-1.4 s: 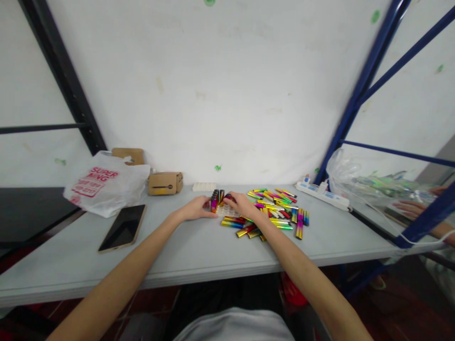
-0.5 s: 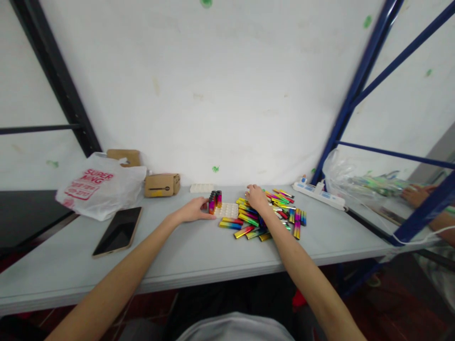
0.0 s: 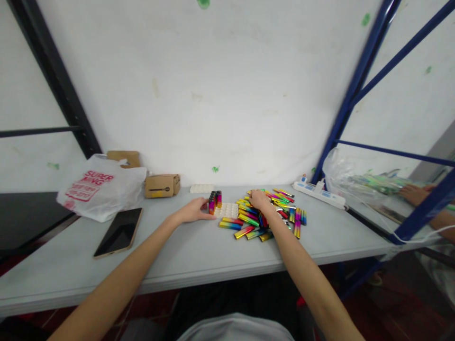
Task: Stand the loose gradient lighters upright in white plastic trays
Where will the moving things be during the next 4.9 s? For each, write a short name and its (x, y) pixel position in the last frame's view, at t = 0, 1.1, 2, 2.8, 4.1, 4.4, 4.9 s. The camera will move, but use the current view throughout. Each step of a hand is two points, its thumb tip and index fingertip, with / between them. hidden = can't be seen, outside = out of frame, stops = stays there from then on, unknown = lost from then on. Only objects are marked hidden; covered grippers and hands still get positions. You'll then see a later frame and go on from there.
green-gold gradient lighter: (250, 195) (235, 199) (231, 194) hidden (220, 200) stops
right hand: (252, 196)/(251, 195) (229, 204)/(229, 194) (226, 193)/(230, 201) unknown

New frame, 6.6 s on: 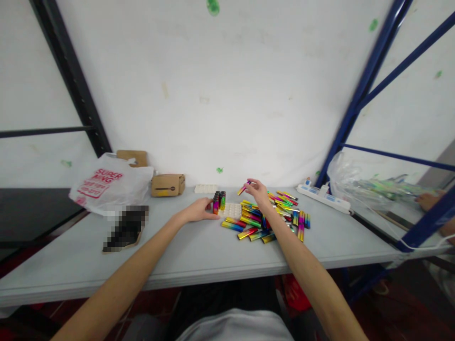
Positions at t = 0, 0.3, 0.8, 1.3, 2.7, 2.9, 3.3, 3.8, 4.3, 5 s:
magenta-gold gradient lighter: (244, 188) (243, 192) (246, 193) (245, 194) (222, 203) stops
green-gold gradient lighter: hidden hidden hidden (262, 192) (262, 192) (262, 192) (256, 193) (250, 194) (243, 191) (244, 194)
right hand: (245, 184)/(247, 181) (241, 184)/(240, 187) (245, 185)/(248, 196) (244, 185)/(245, 198) (223, 203)/(222, 201) (220, 207)/(225, 205) (255, 191)/(252, 187) (252, 195)/(248, 194) (236, 194)/(242, 196) (244, 187)/(243, 200)

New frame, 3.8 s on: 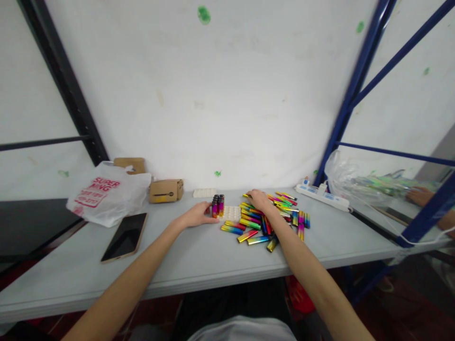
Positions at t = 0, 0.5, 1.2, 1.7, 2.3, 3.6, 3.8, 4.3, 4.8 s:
green-gold gradient lighter: (249, 196) (241, 193) (242, 196) (236, 197) (223, 210) stops
right hand: (251, 196)/(247, 196) (235, 197)/(241, 199) (242, 189)/(242, 202) (236, 190)/(229, 200) (221, 207)/(227, 208) (245, 198)/(248, 198) (243, 190)/(243, 191) (236, 189)/(235, 197) (237, 190)/(243, 200)

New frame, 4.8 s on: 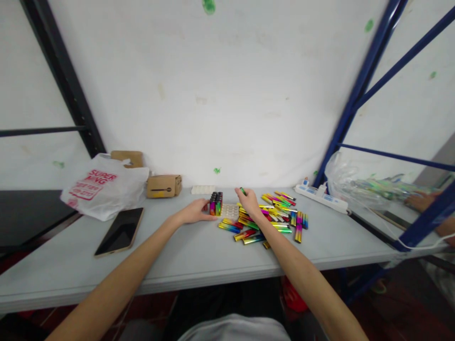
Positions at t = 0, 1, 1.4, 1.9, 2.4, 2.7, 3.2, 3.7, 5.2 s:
green-gold gradient lighter: (243, 192) (229, 201) (228, 200) (226, 199) stops
red-gold gradient lighter: (232, 223) (232, 223) (232, 223) (232, 223) (230, 222) (231, 224) (233, 207) (241, 189) (227, 200)
right hand: (236, 188)/(242, 199) (227, 201)/(228, 203) (226, 200)/(228, 202) (225, 204)/(226, 203) (231, 223)/(232, 218) (231, 227)/(234, 223) (233, 209)/(233, 210) (241, 181)/(240, 187) (226, 200)/(229, 204)

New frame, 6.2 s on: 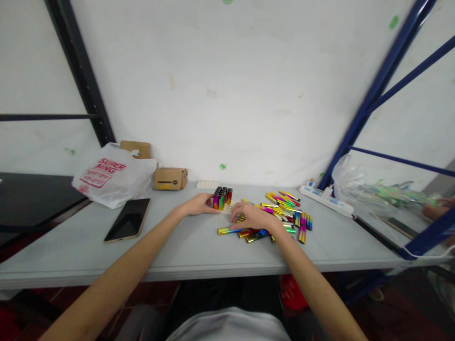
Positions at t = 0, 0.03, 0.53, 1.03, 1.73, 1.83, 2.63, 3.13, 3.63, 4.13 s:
blue-gold gradient lighter: (229, 230) (229, 230) (240, 194) (244, 191) (245, 195) (244, 194) (231, 199) stops
right hand: (231, 227)/(233, 223) (231, 231)/(232, 226) (234, 197)/(234, 198) (238, 188)/(236, 193) (238, 192)/(242, 201) (237, 192)/(238, 198) (228, 201)/(229, 201) (228, 198)/(229, 199) (248, 192)/(251, 193) (263, 197)/(262, 197)

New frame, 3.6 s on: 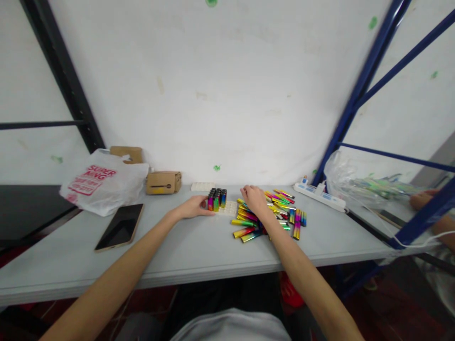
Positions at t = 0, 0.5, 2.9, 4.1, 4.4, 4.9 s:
black-gold gradient lighter: hidden (255, 197) hidden (224, 200) stops
right hand: (243, 192)/(246, 193) (258, 197)/(257, 197) unknown

